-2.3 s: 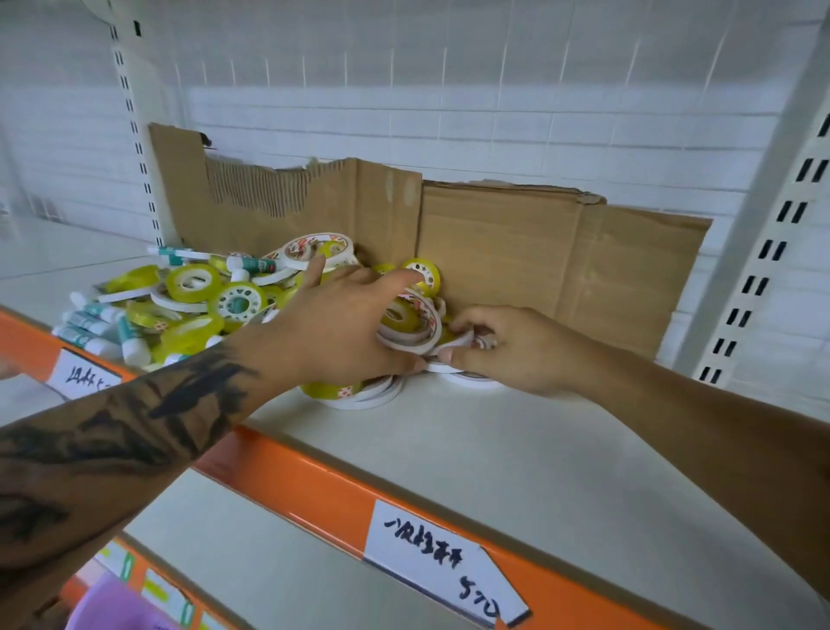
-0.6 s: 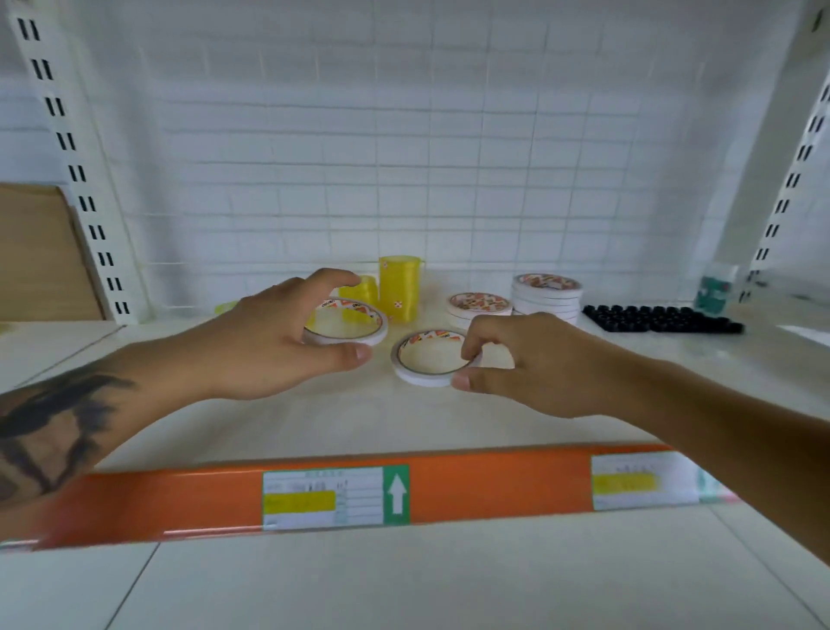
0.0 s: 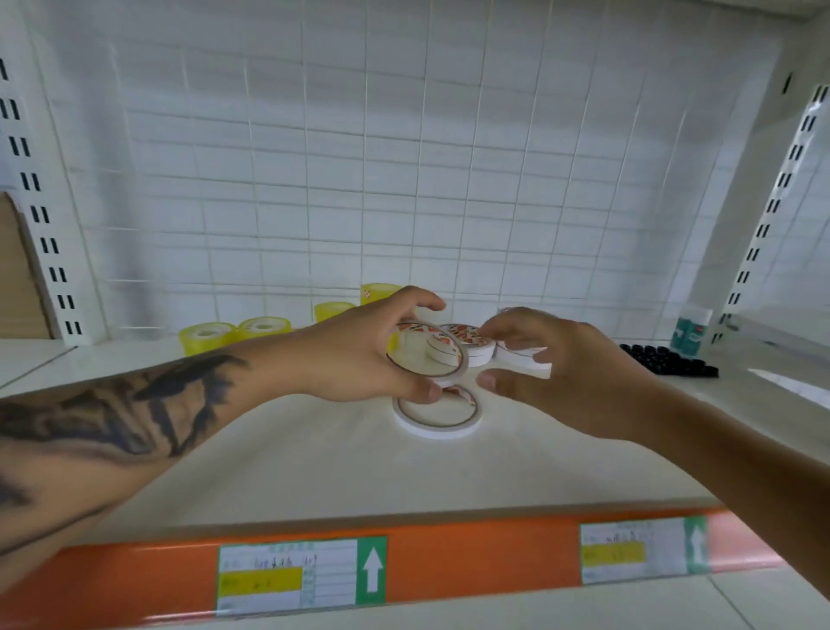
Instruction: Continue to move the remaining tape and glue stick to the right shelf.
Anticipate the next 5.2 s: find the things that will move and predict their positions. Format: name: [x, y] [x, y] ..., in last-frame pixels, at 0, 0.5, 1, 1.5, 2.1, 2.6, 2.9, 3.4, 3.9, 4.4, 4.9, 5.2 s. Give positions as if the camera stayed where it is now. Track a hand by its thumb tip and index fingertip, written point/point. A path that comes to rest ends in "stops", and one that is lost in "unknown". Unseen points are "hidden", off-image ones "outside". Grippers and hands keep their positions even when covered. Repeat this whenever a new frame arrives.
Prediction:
white tape roll with printed core: [427, 352] [475, 336] [531, 311] stops
white tape roll with printed core: [436, 410] [436, 410] [436, 410] [436, 406] [452, 330] [469, 329] [470, 334] stops
left hand: [443, 399]/[448, 308] [480, 379]/[490, 275] [457, 461]/[474, 363] [448, 438]/[462, 361] [475, 356]/[458, 290] [495, 343]/[473, 287] [494, 347]/[471, 295] [472, 357]/[458, 303] outside/[3, 352] outside outside outside
right hand: [479, 381]/[475, 340] [508, 372]/[501, 344] [539, 324]/[552, 319] [534, 331]/[544, 307] [504, 429]/[488, 380] [503, 432]/[491, 380] [505, 430]/[492, 380] [507, 432]/[490, 383] [194, 461]/[211, 377] outside outside outside

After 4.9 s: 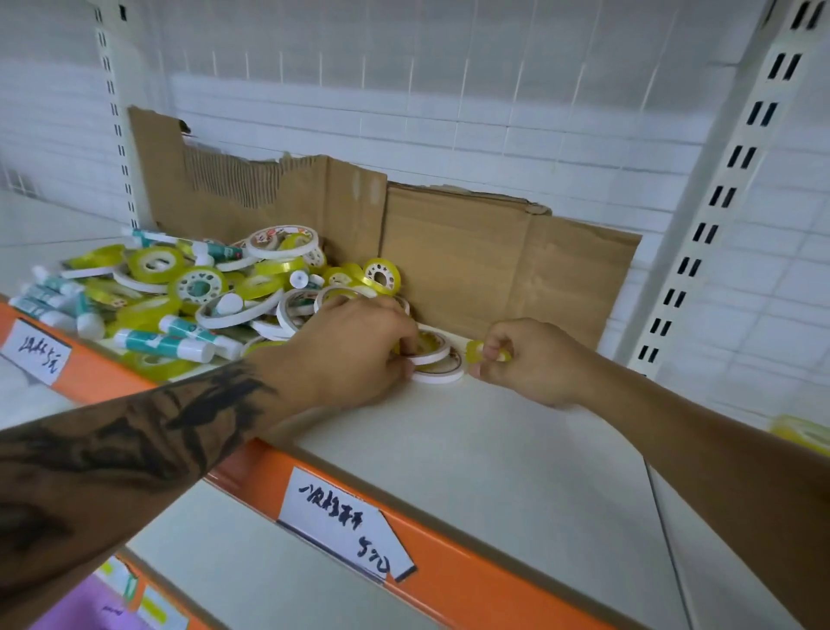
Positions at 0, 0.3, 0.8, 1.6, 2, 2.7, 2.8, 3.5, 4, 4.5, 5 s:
white tape roll with printed core: [421, 347] [449, 325] [712, 425] outside outside outside outside outside outside stops
small yellow tape roll: [486, 355] [531, 369] outside outside outside outside outside outside outside outside outside
left hand: [413, 363]/[413, 355] [460, 350]/[441, 346] [706, 481]/[714, 469] outside outside unknown
right hand: [467, 368]/[489, 363] [510, 392]/[533, 377] outside outside outside outside outside outside outside outside outside

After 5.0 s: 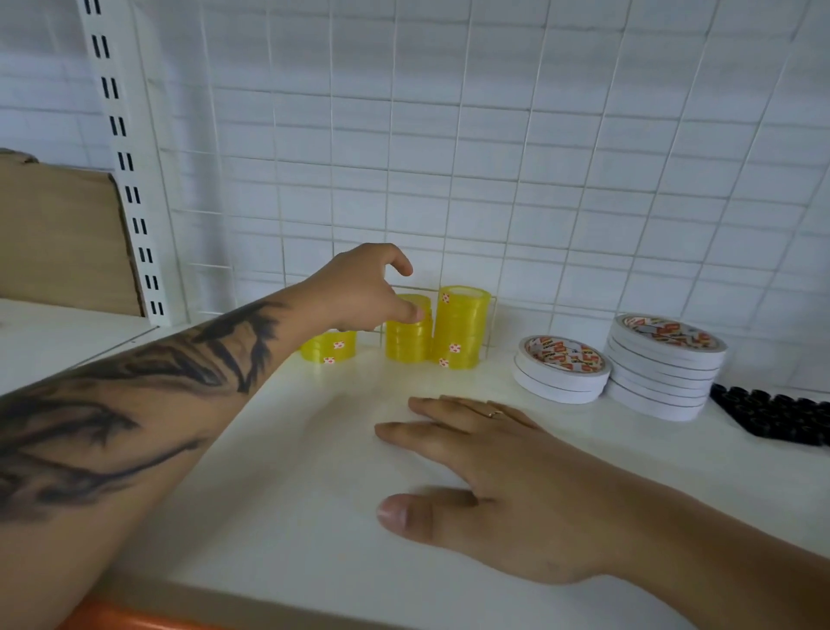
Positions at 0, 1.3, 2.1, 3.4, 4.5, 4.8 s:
white tape roll with printed core: hidden hidden outside [371, 451] [408, 470] [408, 470]
small yellow tape roll: hidden outside outside [470, 432] [432, 362] [391, 282]
left hand: [427, 313]/[413, 273] outside outside [357, 499]/[339, 475] [426, 404]/[446, 321] [407, 308]/[389, 254]
right hand: [382, 510]/[372, 408] outside outside [444, 459]/[450, 380] [430, 432]/[447, 327] [469, 460]/[478, 384]

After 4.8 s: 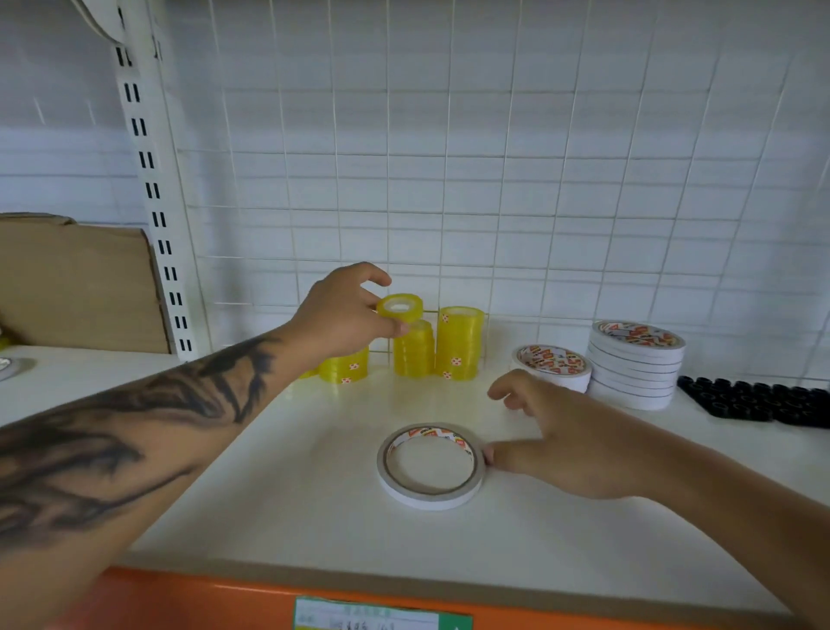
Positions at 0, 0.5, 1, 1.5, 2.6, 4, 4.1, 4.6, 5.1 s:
white tape roll with printed core: [431, 464] [431, 464] [431, 464] [442, 441] [544, 353] [557, 354] stops
small yellow tape roll: [399, 308] [411, 322] [402, 323] [402, 323] [402, 323] [408, 320] [408, 320] [412, 322] [412, 326]
left hand: [415, 329]/[395, 283] [420, 335]/[400, 297] [441, 458]/[443, 388] [431, 490]/[444, 387] [475, 498]/[488, 428] [421, 324]/[416, 319] [423, 326]/[412, 324] [426, 338]/[410, 327] [428, 346]/[405, 340]
right hand: [479, 452]/[481, 389] [477, 440]/[476, 406] [474, 439]/[475, 409] [491, 477]/[481, 445] [552, 368]/[573, 361] [444, 324]/[458, 316] [445, 328]/[461, 320] [441, 332]/[463, 326] [442, 339]/[462, 333]

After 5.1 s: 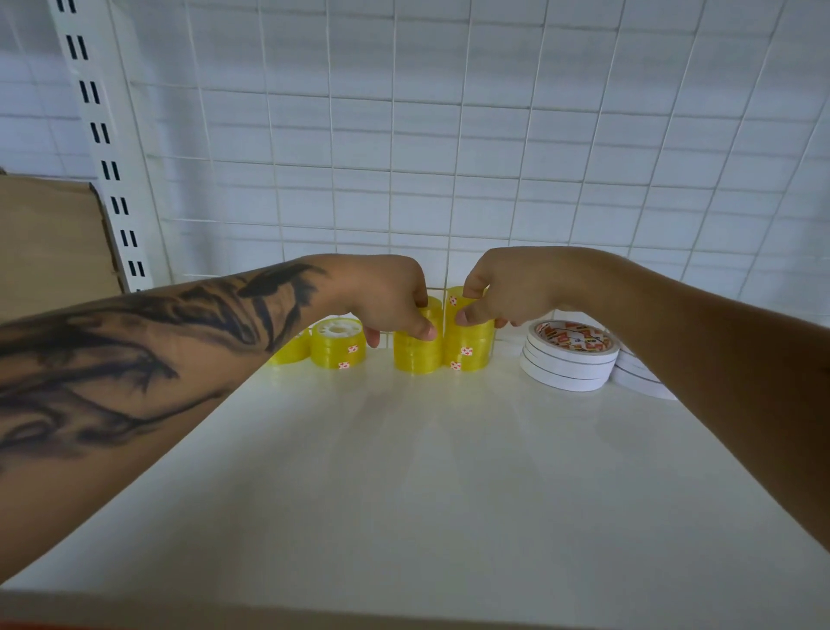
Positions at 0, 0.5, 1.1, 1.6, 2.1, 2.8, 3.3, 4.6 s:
white tape roll with printed core: hidden hidden hidden outside outside outside [61, 337] [627, 471]
white tape roll with printed core: hidden hidden hidden hidden hidden outside outside [578, 337]
left hand: [434, 329]/[407, 321] [438, 342]/[429, 293] [298, 350]/[289, 290] outside outside outside outside [589, 385]/[560, 356]
right hand: [451, 320]/[472, 314] [458, 327]/[472, 296] [341, 395]/[337, 321] outside outside outside [68, 372]/[154, 341] [645, 380]/[635, 366]

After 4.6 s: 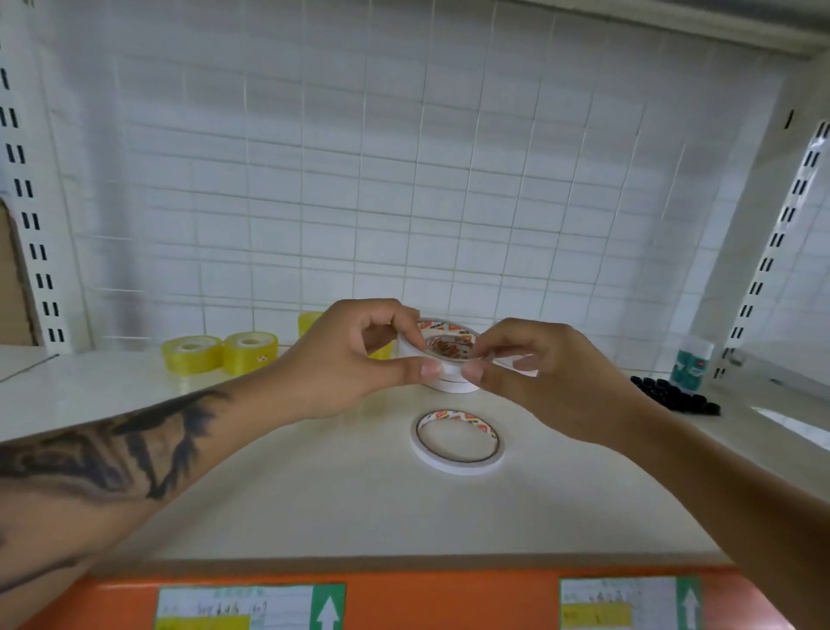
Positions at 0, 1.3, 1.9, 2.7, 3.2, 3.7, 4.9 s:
white tape roll with printed core: [456, 440] [452, 432] [462, 338] [464, 346] [464, 346] hidden hidden
white tape roll with printed core: [444, 344] [533, 331] [533, 331] [533, 331] [533, 331] hidden hidden
left hand: [432, 377]/[419, 356] [467, 467]/[459, 384] [484, 359]/[456, 314] [475, 359]/[460, 303] [264, 463]/[279, 397] outside outside
right hand: [465, 370]/[471, 363] [514, 364]/[530, 305] [502, 459]/[499, 411] [506, 457]/[502, 407] [519, 473]/[502, 423] outside/[16, 409] outside

